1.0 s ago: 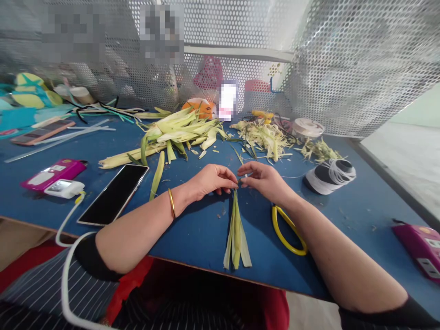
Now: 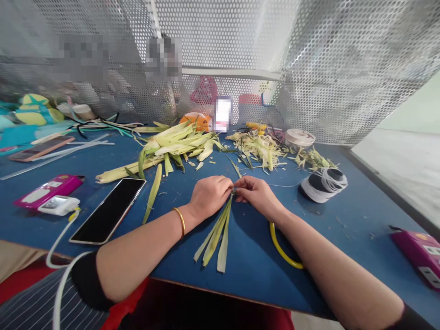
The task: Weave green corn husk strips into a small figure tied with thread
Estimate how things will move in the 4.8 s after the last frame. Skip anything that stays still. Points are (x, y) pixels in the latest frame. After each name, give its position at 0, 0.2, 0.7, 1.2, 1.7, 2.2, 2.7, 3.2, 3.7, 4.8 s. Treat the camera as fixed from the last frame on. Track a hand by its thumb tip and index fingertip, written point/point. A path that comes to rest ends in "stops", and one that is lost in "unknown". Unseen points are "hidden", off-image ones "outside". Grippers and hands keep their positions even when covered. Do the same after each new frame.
left hand: (230, 188)/(230, 191) (233, 187)/(231, 191) (232, 185)/(229, 190) (230, 187)/(227, 190) (224, 190)/(221, 193) (222, 191)/(221, 194) (229, 186)/(223, 190) (231, 181)/(226, 186) (231, 186)/(225, 190) (232, 190)/(233, 192)
right hand: (236, 192)/(233, 189) (236, 191)/(231, 188) (235, 188)/(233, 189) (240, 186)/(238, 189) (246, 197)/(243, 199) (238, 194)/(239, 196) (238, 193)/(239, 194) (234, 191)/(236, 194) (238, 195)/(237, 198) (232, 188)/(237, 192)

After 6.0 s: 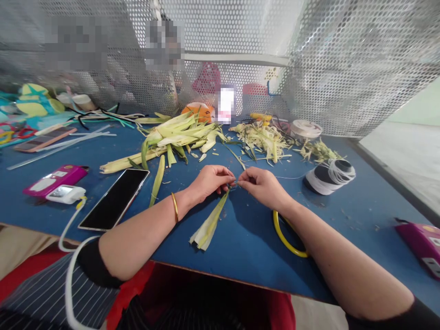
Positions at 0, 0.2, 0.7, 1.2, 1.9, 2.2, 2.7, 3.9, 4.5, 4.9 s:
bundle of green corn husk strips: (212, 219) (213, 219) (214, 217) (214, 218) (212, 215) (211, 214) (212, 214) (215, 210) (215, 221) (216, 215)
left hand: (236, 179)/(234, 180) (235, 179)/(234, 179) (236, 182)/(236, 180) (232, 181)/(237, 181) (228, 177)/(233, 180) (232, 176)/(237, 179) (234, 176)/(238, 179) (230, 166)/(229, 174) (231, 175)/(227, 182) (234, 169)/(230, 176)
right hand: (239, 182)/(242, 186) (236, 186)/(238, 189) (241, 180)/(238, 177) (240, 183)/(237, 184) (239, 184)/(235, 185) (238, 180)/(232, 177) (237, 178)/(239, 182) (239, 170)/(242, 176) (233, 179)/(237, 183) (230, 180)/(235, 183)

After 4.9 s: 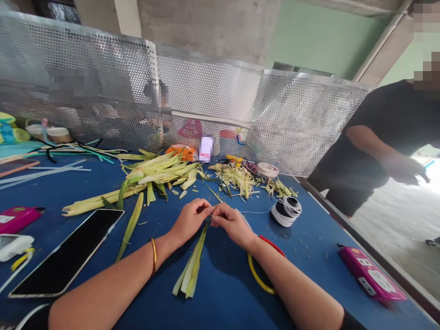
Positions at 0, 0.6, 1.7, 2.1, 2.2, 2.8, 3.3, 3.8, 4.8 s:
bundle of green corn husk strips: (196, 258) (198, 242) (183, 222) (180, 212) (180, 211) (187, 197) (191, 199) (191, 196) (187, 233)
red and yellow handled scissors: (260, 264) hidden (256, 245) (256, 242) (252, 239) (219, 246) (216, 244) (221, 246) (233, 245)
white thread: (256, 213) (251, 216) (235, 222) stops
left hand: (214, 208)/(211, 214) (220, 209)/(218, 216) (204, 195)/(196, 198) (200, 193)/(197, 198) (199, 192)/(196, 198) (196, 193)/(198, 197) (197, 197)/(198, 202) (198, 195)/(196, 200) (209, 201)/(202, 208)
right hand: (210, 219)/(215, 222) (223, 206)/(222, 210) (260, 254)/(256, 243) (265, 254)/(258, 233) (255, 250)/(252, 229) (240, 226)/(207, 241) (226, 223)/(201, 235) (218, 230)/(208, 233) (208, 201)/(214, 210)

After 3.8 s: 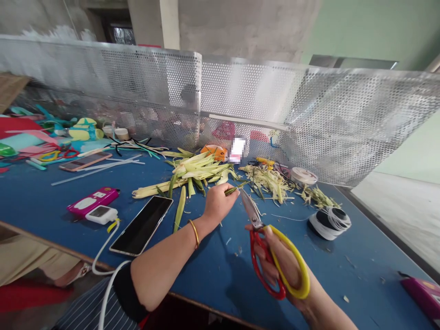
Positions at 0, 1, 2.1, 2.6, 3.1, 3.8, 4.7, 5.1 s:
bundle of green corn husk strips: (230, 192) (227, 224) (242, 225) (254, 191) (247, 192) (239, 198) (244, 210) (245, 211)
red and yellow handled scissors: (265, 241) (274, 247) stops
left hand: (236, 191)/(234, 196) (249, 198)/(241, 204) (240, 197)/(250, 204) (259, 213)/(260, 212) (252, 206)/(255, 214) (235, 197)/(241, 201) (253, 212)/(255, 220) (260, 219)/(258, 228)
right hand: (263, 226)/(248, 228) (247, 198)/(250, 208) (247, 215)/(236, 211) (254, 200)/(253, 201) (255, 196)/(258, 197) (240, 223)/(239, 229) (257, 196)/(266, 210) (248, 205)/(245, 203)

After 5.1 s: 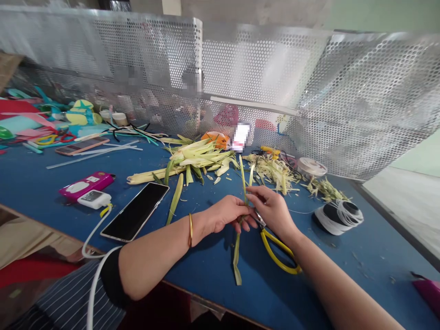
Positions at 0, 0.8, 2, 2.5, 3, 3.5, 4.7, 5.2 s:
bundle of green corn husk strips: (244, 202) (239, 200) (236, 191) (240, 191) (242, 193) (242, 193) (243, 197) (243, 198)
left hand: (259, 210)/(257, 220) (243, 195)/(247, 195) (236, 188)/(243, 189) (240, 188)/(247, 190) (243, 193)/(250, 198) (242, 191)/(251, 194) (246, 193)/(248, 200) (247, 193)/(249, 199)
right hand: (248, 195)/(245, 193) (247, 206)/(242, 206) (241, 205)/(240, 206) (253, 186)/(254, 192) (248, 194)/(250, 195) (249, 197)/(249, 203) (253, 199)/(256, 208) (253, 199)/(250, 206)

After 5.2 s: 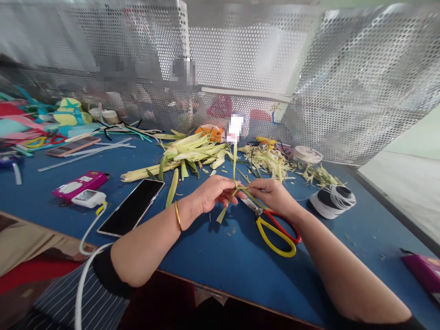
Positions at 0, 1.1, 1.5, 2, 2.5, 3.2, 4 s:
left hand: (240, 184)/(243, 190) (239, 192)/(245, 199) (245, 190)/(245, 199) (241, 188)/(242, 191) (240, 187)/(244, 187) (237, 181)/(238, 181) (240, 183)/(239, 182)
right hand: (247, 190)/(244, 196) (246, 184)/(244, 189) (246, 184)/(248, 192) (248, 184)/(243, 188) (247, 184)/(250, 191) (247, 185)/(249, 182) (254, 175)/(251, 180)

